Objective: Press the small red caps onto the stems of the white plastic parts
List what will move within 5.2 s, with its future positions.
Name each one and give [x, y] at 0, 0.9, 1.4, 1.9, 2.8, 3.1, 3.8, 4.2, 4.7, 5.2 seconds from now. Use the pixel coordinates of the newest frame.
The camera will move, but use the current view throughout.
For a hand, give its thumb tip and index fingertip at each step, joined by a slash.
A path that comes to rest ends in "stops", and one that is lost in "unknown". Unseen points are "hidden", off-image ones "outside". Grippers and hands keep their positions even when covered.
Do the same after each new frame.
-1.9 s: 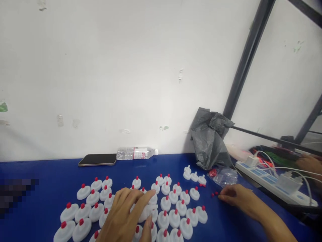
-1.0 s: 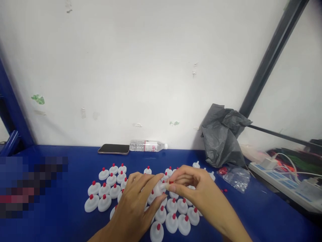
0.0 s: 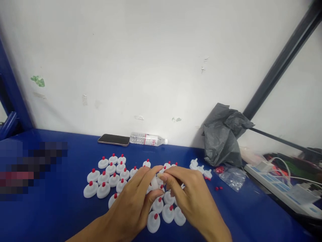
white plastic part: [156, 182] [198, 171] [190, 175] stops
white plastic part: [207, 174] [207, 174] [207, 174] [191, 176] [159, 179] [161, 180] [160, 184] [160, 184] [160, 181] [160, 184]
small red cap: hidden hidden hidden hidden [221, 187] [221, 188] [199, 180] [176, 173] [169, 175] hidden
left hand: [157, 191]/[161, 169] [159, 191]/[170, 173] [159, 193]/[173, 181] [158, 194]/[173, 183] [157, 185]/[167, 175] [157, 187]/[167, 171] [157, 185]/[164, 178] [161, 185]/[167, 176] [162, 185]/[164, 172] [159, 188]/[161, 176]
right hand: [163, 173]/[164, 190] [201, 169]/[198, 171] [207, 167]/[202, 163] [210, 170]/[205, 167] [218, 180]/[212, 174] [222, 186]/[220, 185] [203, 161]/[195, 161] [173, 175]/[176, 173] [165, 177]/[171, 178] [166, 178]/[175, 194]

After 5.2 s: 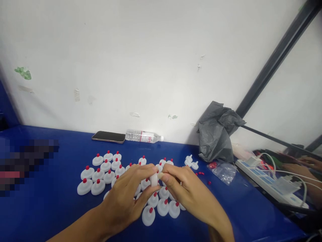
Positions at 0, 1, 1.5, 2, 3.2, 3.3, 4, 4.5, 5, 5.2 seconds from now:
white plastic part: [154, 179] [189, 161] [200, 183] [199, 186] stops
white plastic part: [195, 165] [195, 165] [195, 165] [195, 165] [156, 175] [156, 175] [157, 177] [156, 181] [159, 179] [156, 181]
small red cap: hidden hidden hidden hidden hidden hidden [207, 162] [170, 169] hidden hidden
left hand: [153, 183]/[155, 172] [153, 188]/[165, 174] [152, 187]/[164, 182] [153, 191]/[166, 186] [152, 179]/[161, 169] [151, 180]/[161, 172] [154, 183]/[162, 171] [157, 181]/[166, 175] [151, 185]/[162, 171] [151, 186]/[160, 172]
right hand: [160, 174]/[169, 189] [192, 160]/[200, 175] [200, 170]/[211, 190] [198, 163]/[192, 159] [194, 168]/[183, 163] [205, 169]/[201, 171] [206, 164]/[206, 166] [168, 175]/[170, 173] [165, 174]/[167, 188] [163, 175]/[174, 197]

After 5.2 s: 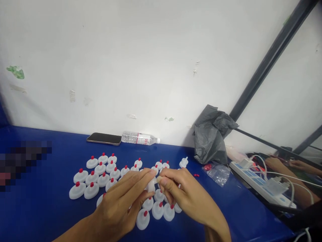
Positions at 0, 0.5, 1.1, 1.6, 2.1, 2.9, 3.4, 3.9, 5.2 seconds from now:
white plastic part: [152, 184] [157, 187] [201, 185] stops
white plastic part: [183, 164] [183, 164] [183, 164] [167, 170] [150, 176] [152, 177] [151, 179] [151, 180] [152, 175]
small red cap: hidden hidden hidden hidden hidden hidden [203, 169] [169, 167] hidden
left hand: [146, 188]/[155, 175] [153, 192]/[162, 177] [145, 189]/[157, 188] [147, 193]/[153, 199] [148, 185]/[155, 166] [144, 183]/[158, 173] [147, 184]/[161, 177] [147, 182]/[158, 180] [148, 186]/[159, 177]
right hand: [159, 178]/[169, 200] [169, 177]/[184, 198] [200, 167]/[209, 184] [181, 166]/[178, 161] [167, 178]/[154, 163] [202, 174]/[198, 171] [203, 172]/[202, 172] [168, 171]/[168, 170] [151, 171]/[159, 190]

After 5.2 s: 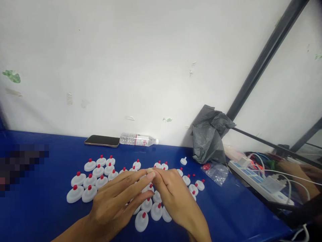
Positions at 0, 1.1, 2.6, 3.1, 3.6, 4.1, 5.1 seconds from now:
white plastic part: [150, 176] [174, 167] stops
white plastic part: [184, 161] hidden [147, 183] [148, 186] [148, 197] [149, 183] [144, 181]
small red cap: hidden hidden hidden [219, 201] [219, 201] [197, 173] [153, 176]
left hand: [146, 188]/[156, 179] [143, 200]/[161, 192] [148, 185]/[154, 174] [148, 188]/[155, 176] [150, 196]/[159, 183] [148, 188]/[157, 171] [146, 188]/[146, 171]
right hand: [149, 172]/[157, 192] [170, 152]/[183, 164] [180, 159]/[183, 162] [191, 168]/[192, 169] [208, 203]/[208, 195] [198, 175]/[198, 178] [147, 179]/[154, 179]

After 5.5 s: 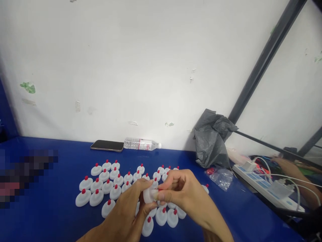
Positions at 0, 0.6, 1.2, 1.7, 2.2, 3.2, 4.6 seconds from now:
white plastic part: [149, 195] [149, 198] [199, 166] [196, 182] [196, 182] hidden hidden
left hand: [150, 203]/[151, 185] [153, 202]/[152, 191] [149, 202]/[162, 188] [150, 204]/[166, 199] [141, 182]/[150, 174] unknown
right hand: [155, 200]/[164, 196] [152, 204]/[161, 199] [204, 165]/[203, 167] [197, 174]/[196, 176] [196, 171]/[196, 179] [184, 177]/[181, 173] [179, 179]/[177, 167]

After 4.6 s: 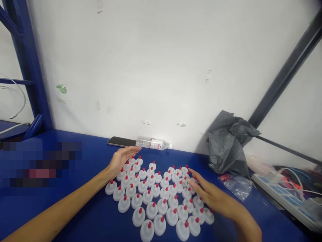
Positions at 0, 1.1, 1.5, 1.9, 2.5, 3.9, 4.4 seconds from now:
left hand: [132, 148]/[141, 148] [133, 147]/[141, 150] [133, 147]/[141, 150] [133, 147]/[141, 150] [133, 147]/[141, 150] [115, 141]/[115, 141] [122, 141]/[122, 141]
right hand: [191, 181]/[189, 169] [199, 181]/[194, 179] [199, 182]/[194, 178] [199, 183]/[195, 179] [199, 183]/[194, 179] [211, 164]/[215, 157] [209, 168]/[208, 168]

